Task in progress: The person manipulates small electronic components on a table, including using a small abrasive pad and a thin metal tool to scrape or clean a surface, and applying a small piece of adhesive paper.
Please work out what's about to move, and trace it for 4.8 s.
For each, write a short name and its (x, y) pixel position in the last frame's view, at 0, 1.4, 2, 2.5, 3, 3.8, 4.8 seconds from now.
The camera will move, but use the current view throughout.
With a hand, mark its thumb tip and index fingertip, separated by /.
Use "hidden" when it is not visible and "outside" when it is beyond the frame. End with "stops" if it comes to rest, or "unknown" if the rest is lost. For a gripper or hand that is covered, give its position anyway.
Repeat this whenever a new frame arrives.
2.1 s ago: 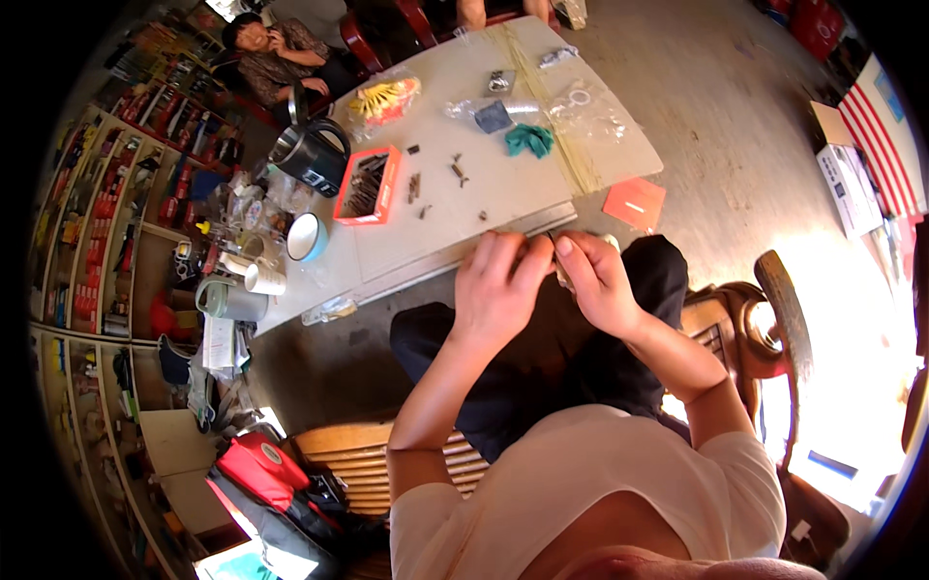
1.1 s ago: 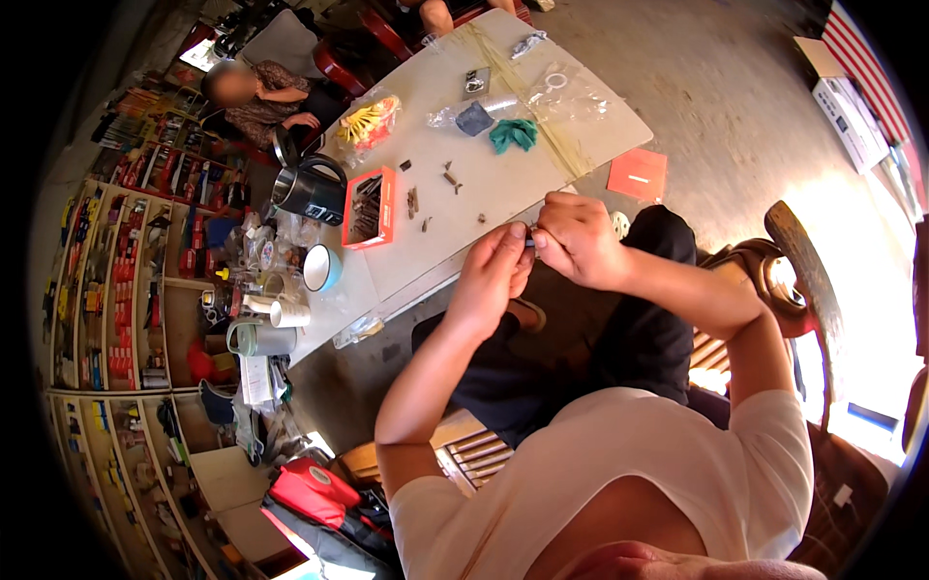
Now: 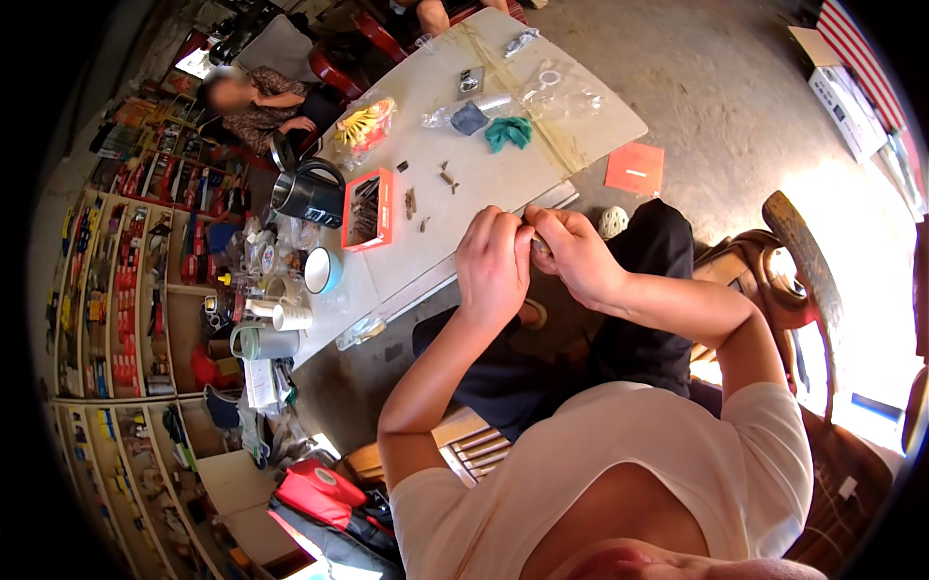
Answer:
small dark metal piece: hidden (530, 193) (533, 202) (536, 193) (503, 200) (541, 304) (477, 226)
small folded piece of sandpaper: (541, 252) (538, 187) (541, 199) (548, 188) (553, 189) (563, 296) (497, 217)
left hand: (527, 223)/(514, 233) (522, 189)/(523, 214) (523, 190)/(530, 221) (531, 197)/(527, 221) (508, 206)/(505, 194) (549, 302)/(544, 292) (472, 236)/(476, 222)
right hand: (529, 211)/(536, 247) (537, 179)/(552, 204) (538, 195)/(556, 214) (548, 179)/(556, 209) (553, 166)/(560, 210) (561, 285)/(558, 307) (504, 202)/(500, 222)

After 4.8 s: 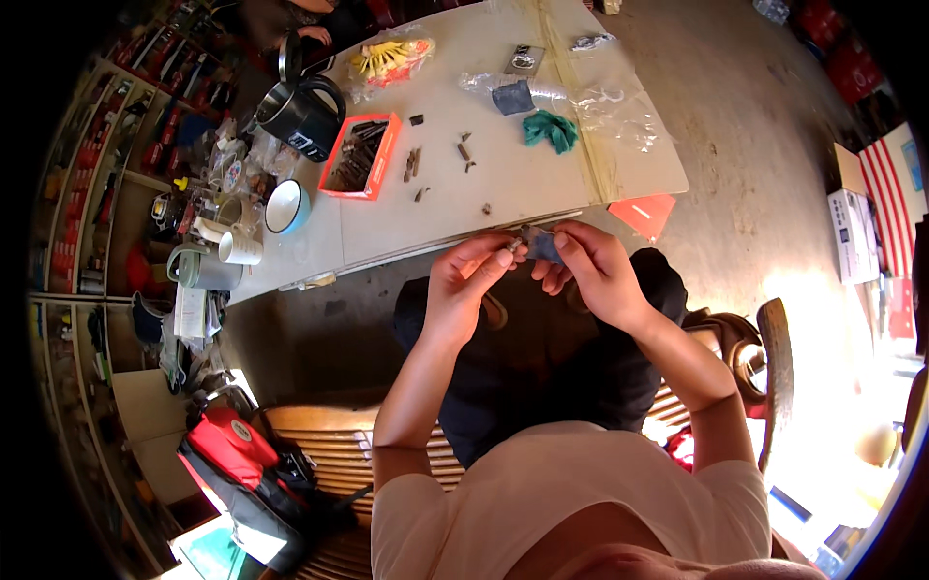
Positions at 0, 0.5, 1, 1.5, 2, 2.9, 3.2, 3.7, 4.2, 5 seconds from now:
small dark metal piece: (514, 245) (520, 84) (511, 93) (506, 103) (520, 113) stops
small folded piece of sandpaper: (543, 245) (546, 84) (527, 91) (523, 99) (536, 104) (527, 109) (531, 107) (527, 106) (527, 107) (531, 116)
left hand: (505, 256)/(513, 239) (522, 91)/(518, 76) (513, 98)/(509, 85) (508, 107)/(503, 94) (521, 117)/(518, 107) (514, 119)/(513, 106) (520, 121)/(516, 113) (519, 118)/(519, 117) stops
right hand: (560, 233)/(541, 250) (541, 84)/(543, 92) (532, 88)/(527, 95) (525, 102)/(524, 102) (534, 109)/(535, 104) (523, 119)/(526, 109) (527, 112)/(532, 110) (528, 112)/(532, 111) (531, 109)/(533, 104) (531, 113)/(531, 136)

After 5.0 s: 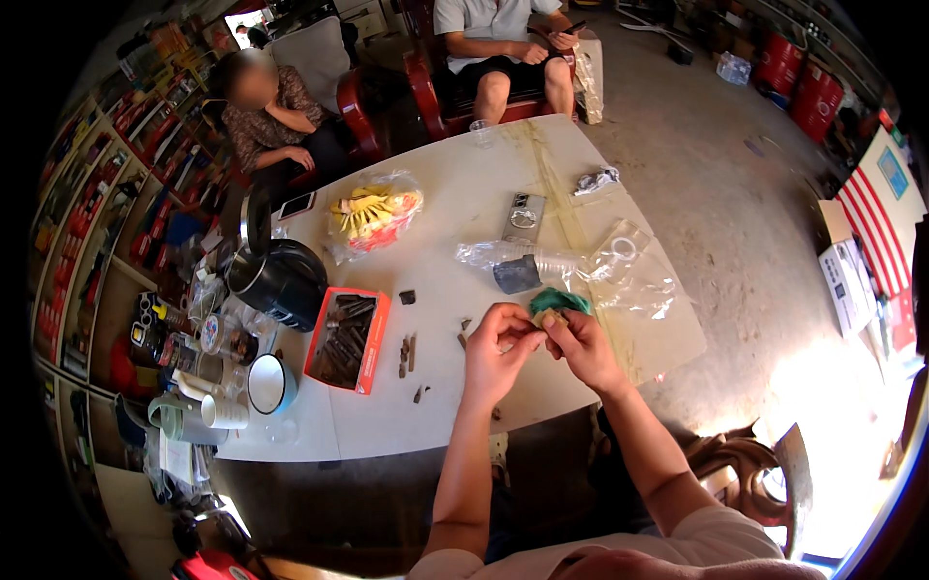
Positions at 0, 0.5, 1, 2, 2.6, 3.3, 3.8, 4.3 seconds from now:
small dark metal piece: (534, 325) hidden hidden hidden hidden hidden hidden (504, 386)
left hand: (539, 330)/(531, 326) (536, 321)/(542, 344) (553, 326)/(549, 331) (534, 321)/(538, 341) (550, 324)/(542, 325) (551, 325)/(547, 328) (541, 326)/(544, 334) (511, 386)/(506, 388)
right hand: (549, 317)/(549, 342) (551, 317)/(553, 338) (560, 311)/(559, 339) (550, 314)/(548, 336) (559, 305)/(554, 330) (560, 308)/(556, 336) (551, 313)/(543, 335) (517, 373)/(518, 375)

